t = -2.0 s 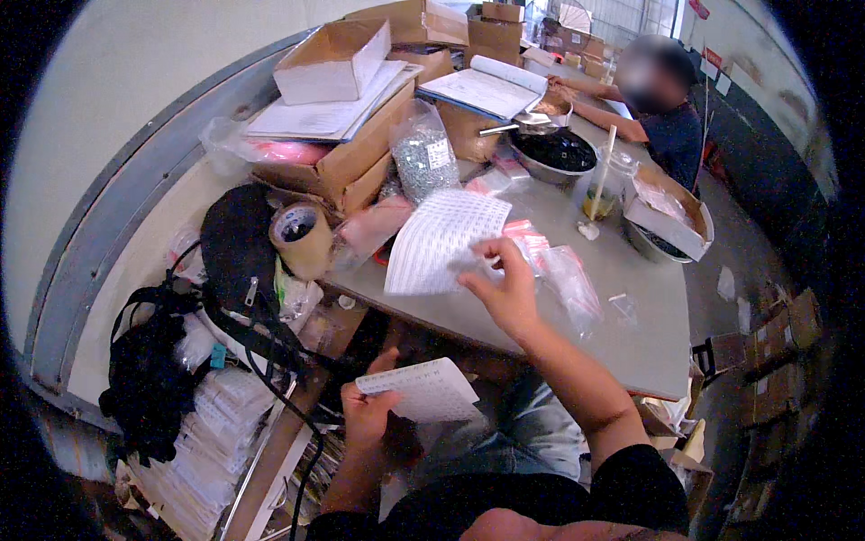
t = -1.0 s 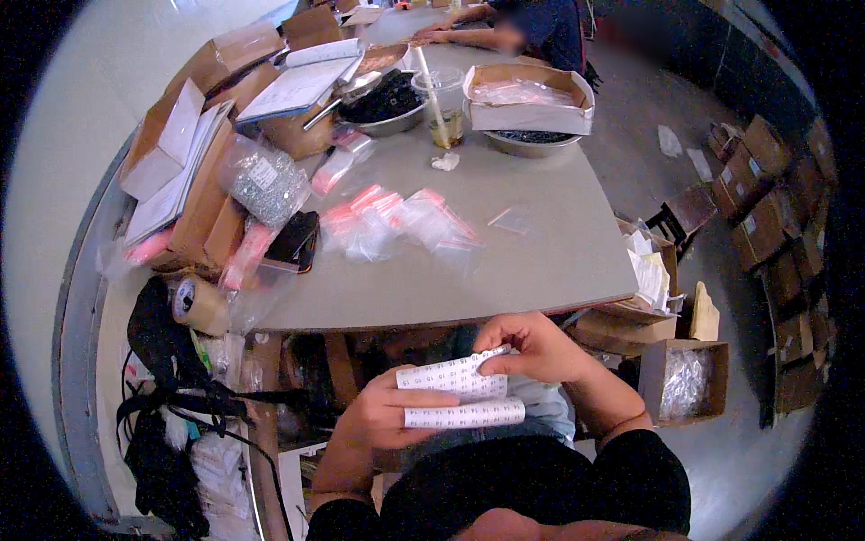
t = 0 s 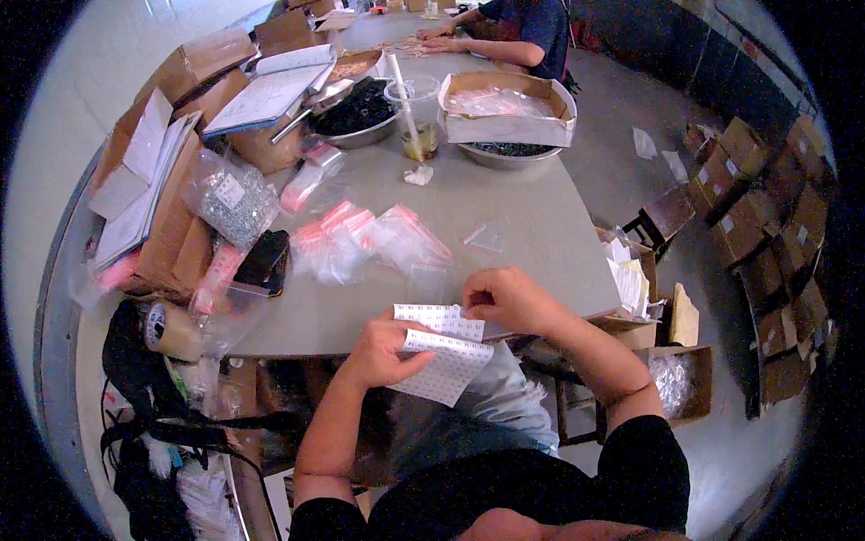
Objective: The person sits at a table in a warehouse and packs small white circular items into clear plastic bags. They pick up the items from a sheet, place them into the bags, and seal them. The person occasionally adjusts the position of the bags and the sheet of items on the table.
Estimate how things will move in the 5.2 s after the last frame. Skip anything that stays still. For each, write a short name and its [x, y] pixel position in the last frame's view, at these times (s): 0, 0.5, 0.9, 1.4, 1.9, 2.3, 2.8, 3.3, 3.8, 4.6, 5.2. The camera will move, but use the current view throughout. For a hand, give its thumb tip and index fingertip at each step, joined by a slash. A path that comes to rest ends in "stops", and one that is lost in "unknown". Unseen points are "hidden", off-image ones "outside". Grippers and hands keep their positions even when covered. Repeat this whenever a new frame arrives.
left hand: [429, 354]/[433, 342] [438, 358]/[436, 349] [441, 362]/[434, 355] [443, 360]/[440, 350] [443, 355]/[443, 341] [442, 355]/[444, 340] [440, 353]/[442, 337] [437, 347]/[443, 331] [439, 335]/[435, 323] [440, 342]/[434, 328] [444, 348]/[437, 336]
right hand: [472, 315]/[472, 306] [494, 237]/[494, 221] [506, 229]/[504, 211] [467, 269]/[465, 260] [469, 260]/[476, 249] [472, 288]/[461, 266] [469, 287]/[448, 250] [479, 343]/[473, 322] [484, 335]/[482, 319] [485, 335]/[488, 324] [490, 286]/[485, 272]

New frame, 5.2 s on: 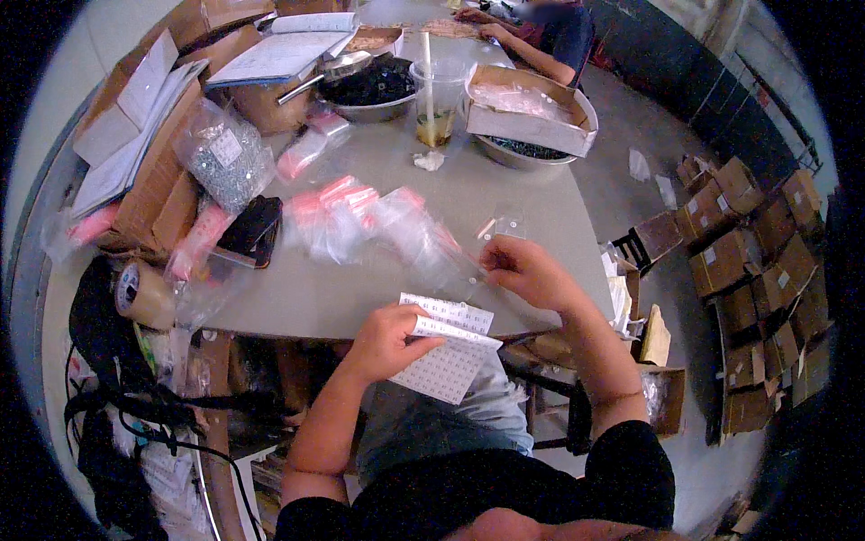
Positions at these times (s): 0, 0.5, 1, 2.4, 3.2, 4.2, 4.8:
right hand: [491, 284]/[488, 269] [520, 226]/[521, 213] [506, 230]/[510, 226] [485, 289]/[480, 263] [491, 293]/[483, 268] [475, 280]/[469, 266] [468, 330]/[469, 322]

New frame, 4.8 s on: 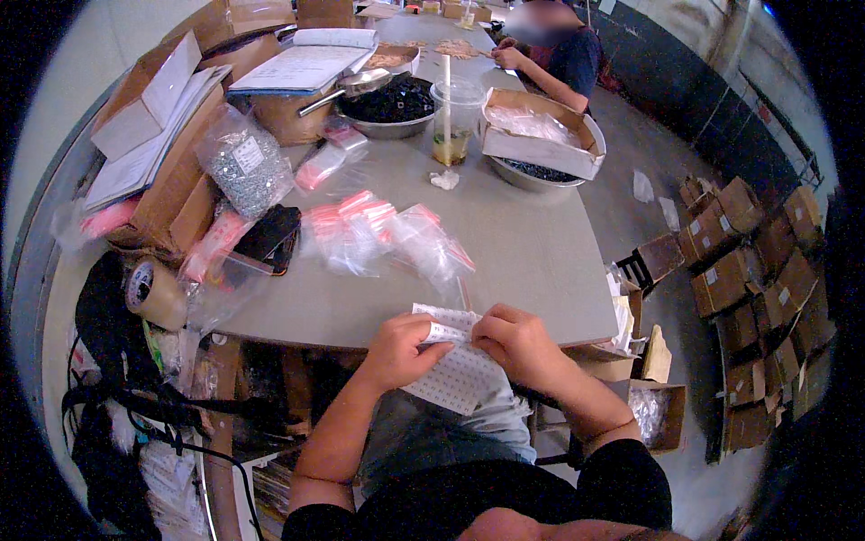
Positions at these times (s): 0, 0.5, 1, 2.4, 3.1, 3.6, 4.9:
white sheet of round stickers: [449, 318] [463, 334] [463, 333] [458, 329] [467, 330] stops
small clear zip bag: hidden [448, 265] [441, 258] [480, 270] [492, 270] [479, 267] [502, 278]
left hand: [448, 347]/[448, 332] [450, 361]/[449, 349] stops
right hand: [480, 343]/[481, 336] [458, 300]/[453, 281] [459, 272]/[457, 255] [486, 323]/[483, 313] [507, 280]/[506, 260] [485, 275]/[483, 263] [508, 291]/[503, 253]

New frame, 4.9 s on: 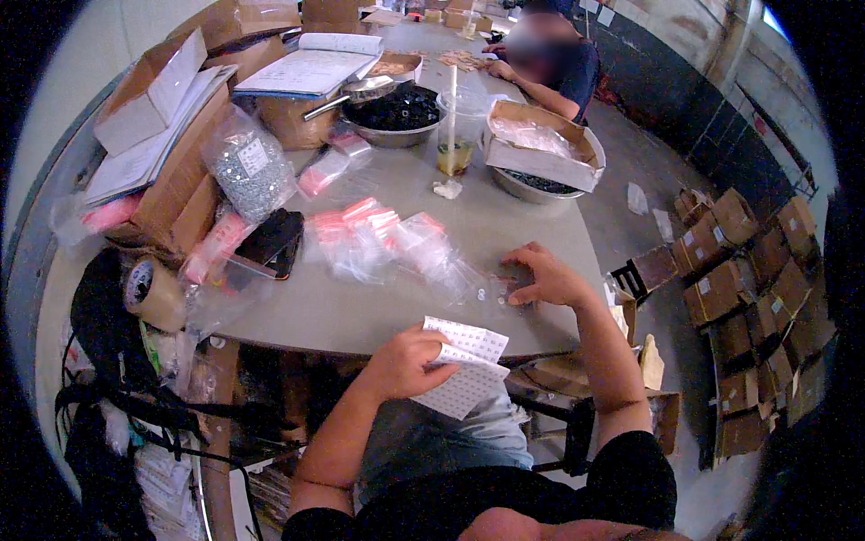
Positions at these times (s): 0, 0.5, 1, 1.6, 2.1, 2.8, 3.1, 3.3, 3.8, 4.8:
white sheet of round stickers: [468, 338] [467, 336] [460, 320] [435, 314] [471, 335] stops
small clear zip bag: [503, 287] [502, 274] [544, 137] hidden hidden hidden hidden hidden hidden hidden
small clear zip bag: hidden hidden hidden hidden hidden [442, 263] [487, 272] [491, 275] [502, 281] [499, 291]
left hand: [453, 369]/[449, 357] [452, 366]/[450, 354] [447, 349]/[444, 339] [450, 349]/[440, 340] [457, 364]/[440, 357] stops
right hand: [508, 300]/[504, 263] [502, 269]/[510, 259] [548, 141]/[559, 125] [460, 338]/[458, 327] [483, 291]/[480, 276] [455, 282]/[456, 264] [480, 281]/[487, 262] [456, 277]/[468, 264] [459, 325]/[456, 313] [506, 297]/[502, 282]

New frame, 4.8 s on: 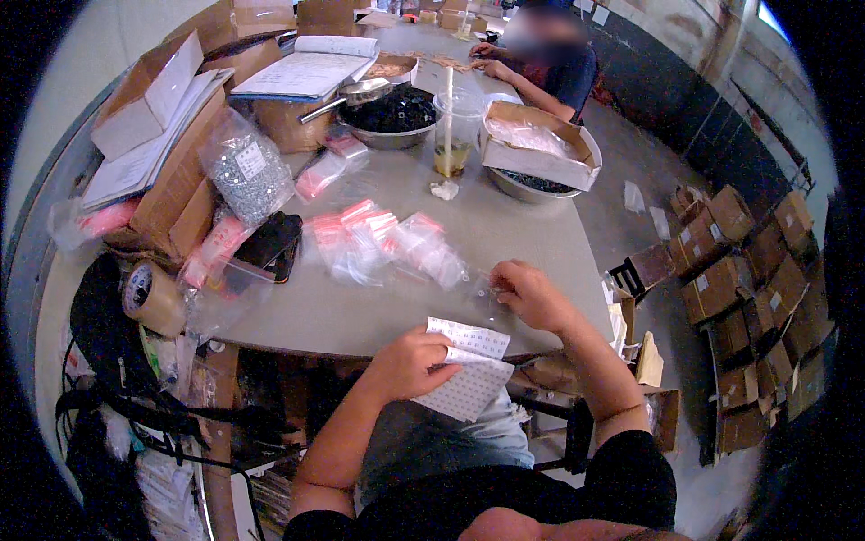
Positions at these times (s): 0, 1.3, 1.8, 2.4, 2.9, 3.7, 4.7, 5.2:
white sheet of round stickers: [470, 338] [471, 337] [470, 338] [504, 339] stops
small clear zip bag: [497, 291] [509, 281] [493, 289] [505, 305] [510, 294] [518, 276] [511, 282] [519, 281]
left hand: [456, 370]/[441, 363] [457, 370]/[437, 365] [456, 369]/[436, 364] [480, 357]/[457, 344] [472, 362]/[463, 352] [477, 359]/[453, 348] stops
right hand: [505, 296]/[501, 281] [508, 289]/[512, 257] [490, 299]/[491, 282] [513, 307]/[508, 300] [504, 292]/[490, 269] [523, 310]/[516, 303] [504, 299]/[504, 293] [528, 305]/[511, 290]

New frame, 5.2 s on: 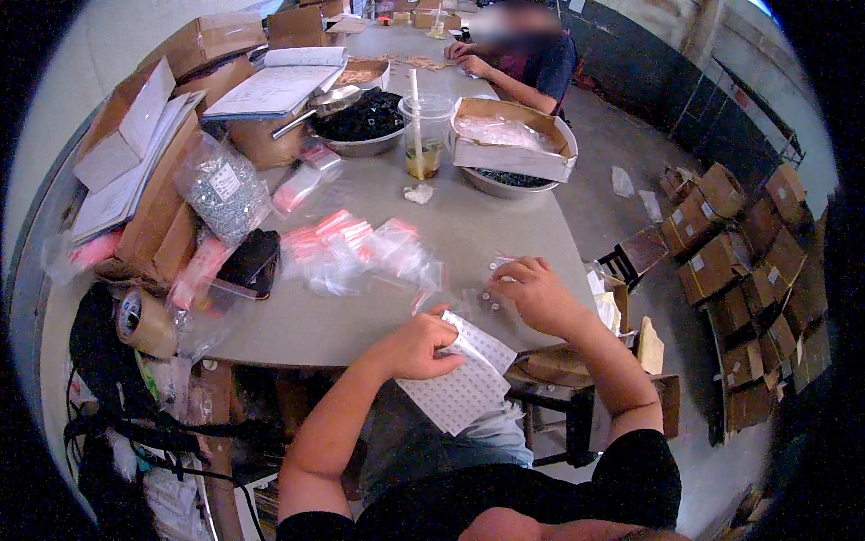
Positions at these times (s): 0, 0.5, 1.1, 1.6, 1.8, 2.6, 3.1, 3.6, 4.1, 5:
white sheet of round stickers: [484, 342] [483, 342] [483, 343] [480, 347] [464, 344] [432, 350] [429, 347] [428, 344] [449, 356] [450, 349]
white sheet of round stickers: [457, 388] [457, 388] [457, 388] [464, 391] [465, 388] [455, 403] [446, 399] [440, 396] [442, 399] [446, 392]
small clear zip bag: [497, 280] [504, 269] [481, 271] [513, 125] hidden hidden hidden hidden hidden hidden
small clear zip bag: hidden hidden hidden [434, 305] [434, 305] [434, 305] [434, 305] [434, 305] [461, 291] [516, 205]
left hand: [461, 361]/[438, 355] [457, 358]/[436, 352] [458, 359]/[437, 352] [457, 370]/[435, 365] [448, 379]/[431, 376] [449, 394]/[441, 386] [447, 381]/[439, 374] [443, 375]/[426, 369] [445, 380]/[418, 376] [441, 377]/[411, 374]
right hand: [510, 303]/[492, 289] [515, 277]/[508, 247] [493, 274]/[493, 269] [519, 123]/[528, 104] [476, 247]/[468, 229] [446, 388]/[447, 370] [447, 371]/[448, 359] [453, 351]/[452, 339] [467, 300]/[472, 284] [518, 211]/[525, 208]

